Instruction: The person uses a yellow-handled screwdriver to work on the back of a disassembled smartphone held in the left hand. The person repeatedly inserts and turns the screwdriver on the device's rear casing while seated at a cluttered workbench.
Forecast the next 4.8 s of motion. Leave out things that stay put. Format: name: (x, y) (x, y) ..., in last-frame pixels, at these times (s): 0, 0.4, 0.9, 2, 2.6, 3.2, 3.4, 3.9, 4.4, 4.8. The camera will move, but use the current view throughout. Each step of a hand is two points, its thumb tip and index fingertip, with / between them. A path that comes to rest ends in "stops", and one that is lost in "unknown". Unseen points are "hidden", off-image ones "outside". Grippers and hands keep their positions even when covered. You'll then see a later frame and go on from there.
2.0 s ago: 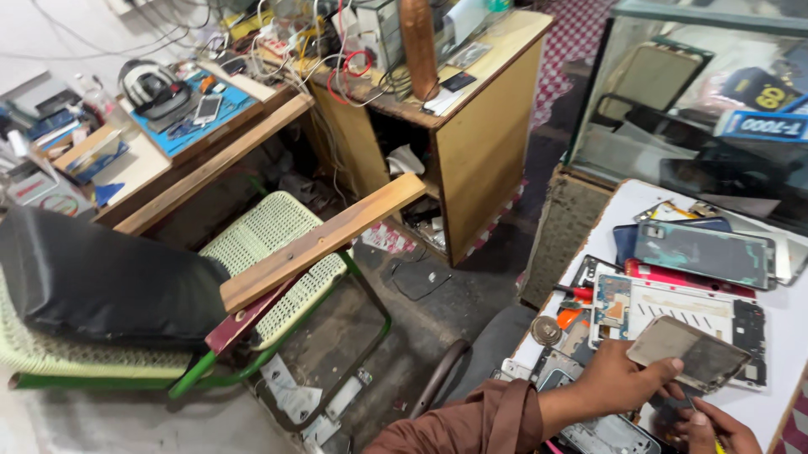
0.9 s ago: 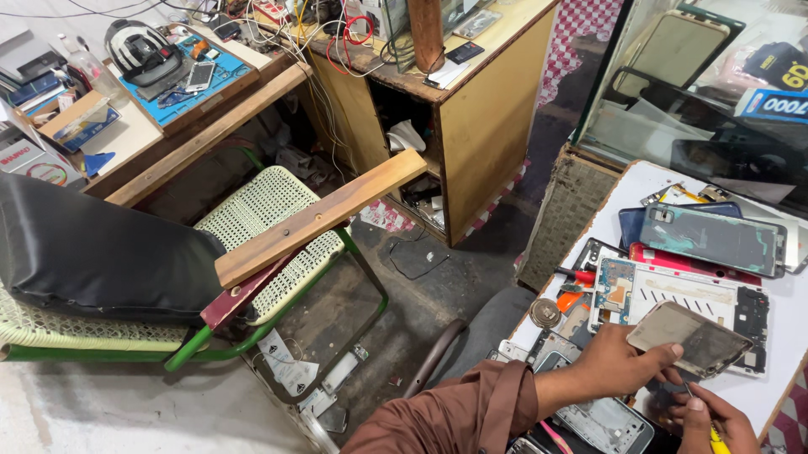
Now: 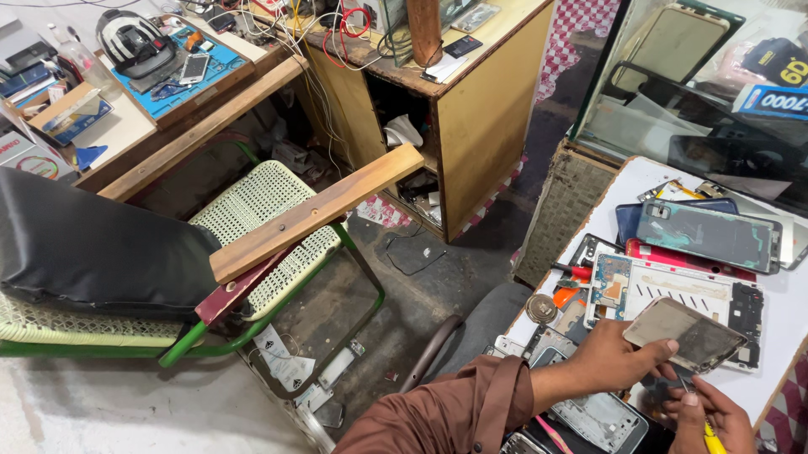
worn gold smartphone casing: (684, 335) (681, 334) (684, 333) (681, 327) (591, 294) (608, 294) (623, 297) (652, 309) (666, 318) (665, 318)
yellow and black screwdriver: (708, 431) (705, 429) (708, 429) (710, 424) (697, 363) (686, 363) (702, 368) (723, 386) (727, 397) (737, 404)
left hand: (673, 346)/(671, 358) (673, 344)/(669, 355) (674, 343)/(671, 350) (671, 337)/(670, 346) (592, 305)/(596, 306) (608, 306)/(607, 303) (622, 311)/(620, 307) (649, 321)/(646, 320) (658, 327)/(656, 327) (660, 326)/(659, 321)
right hand: (688, 381)/(691, 366) (682, 382)/(684, 368) (682, 382)/(680, 365) (690, 380)/(685, 359) (664, 322)/(677, 311) (655, 329)/(667, 327) (671, 335)/(684, 334) (692, 348)/(706, 350) (699, 356)/(711, 359) (708, 361)/(723, 366)

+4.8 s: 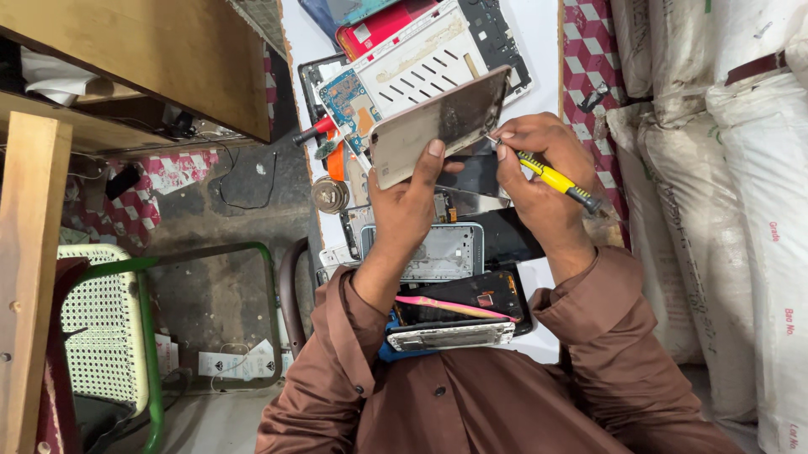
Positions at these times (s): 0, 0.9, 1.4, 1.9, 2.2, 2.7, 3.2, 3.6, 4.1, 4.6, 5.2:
worn gold smartphone casing: (439, 127) (416, 144) (414, 146) (419, 145) (410, 145) (420, 144) (418, 145) (412, 146) (412, 144) (413, 144) (419, 143)
yellow and black screwdriver: (544, 172) (535, 180) (533, 176) (531, 180) stops
left hand: (438, 144)/(440, 133) (443, 141)/(450, 127) (444, 142)/(450, 124) (446, 143)/(444, 126) (440, 140)/(436, 116) (442, 140)/(443, 118) (444, 143)/(446, 126) (440, 142)/(440, 122) (440, 141)/(438, 124) (440, 141)/(444, 127) (444, 140)/(446, 124)
right hand: (498, 145)/(511, 142) (487, 157)/(498, 149) (489, 154)/(498, 149) (485, 158)/(496, 152) (487, 154)/(496, 146) (482, 154)/(493, 147) stops

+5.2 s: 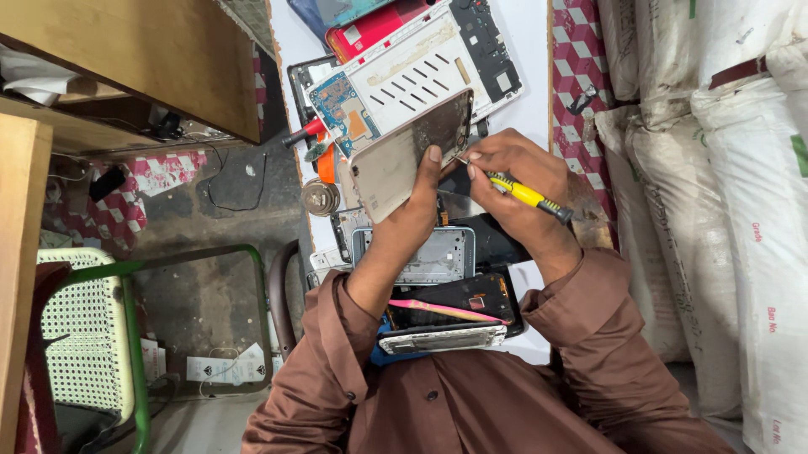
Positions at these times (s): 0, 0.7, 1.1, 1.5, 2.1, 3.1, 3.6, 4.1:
right hand: (471, 166)/(482, 162) (473, 164)/(483, 162) (477, 159)/(485, 153) (477, 157)/(487, 151) (479, 160)/(489, 154) (486, 156)/(495, 153) (483, 159)/(492, 155) (474, 163)/(485, 156)

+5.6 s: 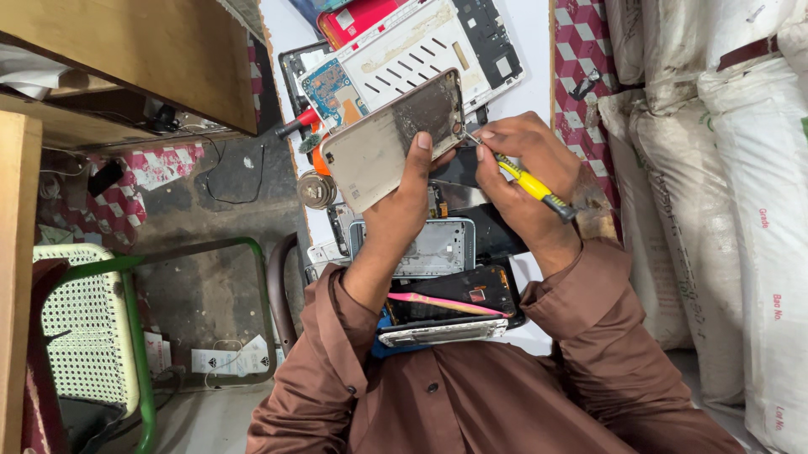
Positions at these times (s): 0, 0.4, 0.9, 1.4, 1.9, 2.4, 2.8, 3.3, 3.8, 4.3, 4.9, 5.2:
worn gold smartphone casing: (393, 140) (397, 141) (394, 142) (394, 141) (398, 144) (396, 143) (402, 145) (396, 144) (395, 145) (400, 145) (400, 144) (409, 148)
left hand: (424, 137)/(425, 120) (430, 139)/(432, 127) (424, 139)/(431, 120) (426, 138)/(431, 119) (428, 141)/(433, 120) (425, 138)/(423, 117) (431, 140)/(436, 118) (427, 140)/(437, 120) (427, 140)/(445, 125) (430, 144)/(438, 129) (429, 139)/(447, 124) (437, 144)/(452, 132)

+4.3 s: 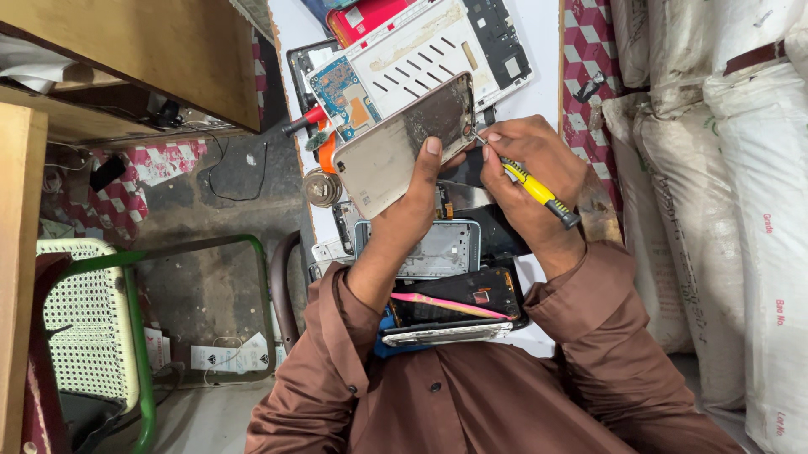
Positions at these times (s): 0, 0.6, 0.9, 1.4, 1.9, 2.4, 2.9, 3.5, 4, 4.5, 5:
worn gold smartphone casing: (404, 144) (404, 143) (413, 147) (403, 140) (406, 140) (402, 140) (398, 142) (400, 141) (400, 143) (398, 142) (385, 141)
yellow and black screwdriver: (526, 179) (524, 183) (532, 175) (531, 179) (532, 175) (532, 170) (531, 172) (535, 171) (537, 168) (538, 168) (539, 161)
left hand: (434, 143)/(442, 128) (434, 138)/(451, 123) (441, 143)/(456, 130) (433, 140)/(436, 126) (434, 138)/(433, 120) (430, 139)/(440, 125) (426, 137)/(435, 122) (432, 139)/(440, 126) (427, 139)/(435, 122) (428, 139)/(433, 123) (418, 139)/(425, 128)
right hand: (485, 145)/(494, 138) (485, 143)/(492, 136) (492, 135)/(502, 132) (488, 144)/(498, 138) (486, 143)/(497, 138) (485, 146)/(494, 141) (482, 148)/(492, 144) (489, 146)/(499, 139) (486, 148)/(496, 144) (485, 148)/(494, 143) (495, 145)/(479, 134)

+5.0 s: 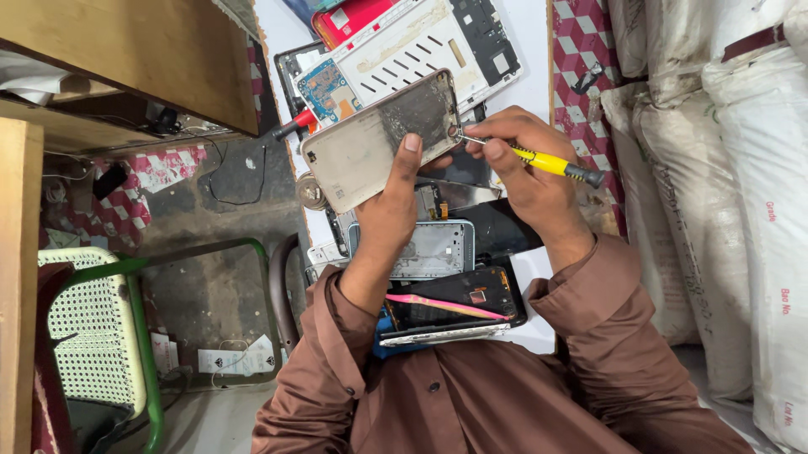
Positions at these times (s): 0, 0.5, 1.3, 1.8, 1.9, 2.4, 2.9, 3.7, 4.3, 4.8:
right hand: (488, 142)/(473, 132) (494, 145)/(476, 141) (486, 153)/(475, 121) (475, 164)/(471, 142) (478, 164)/(475, 144) (483, 153)/(479, 145) (481, 151)/(482, 136) (479, 150)/(482, 143) (481, 153)/(481, 146) (480, 159)/(481, 150)

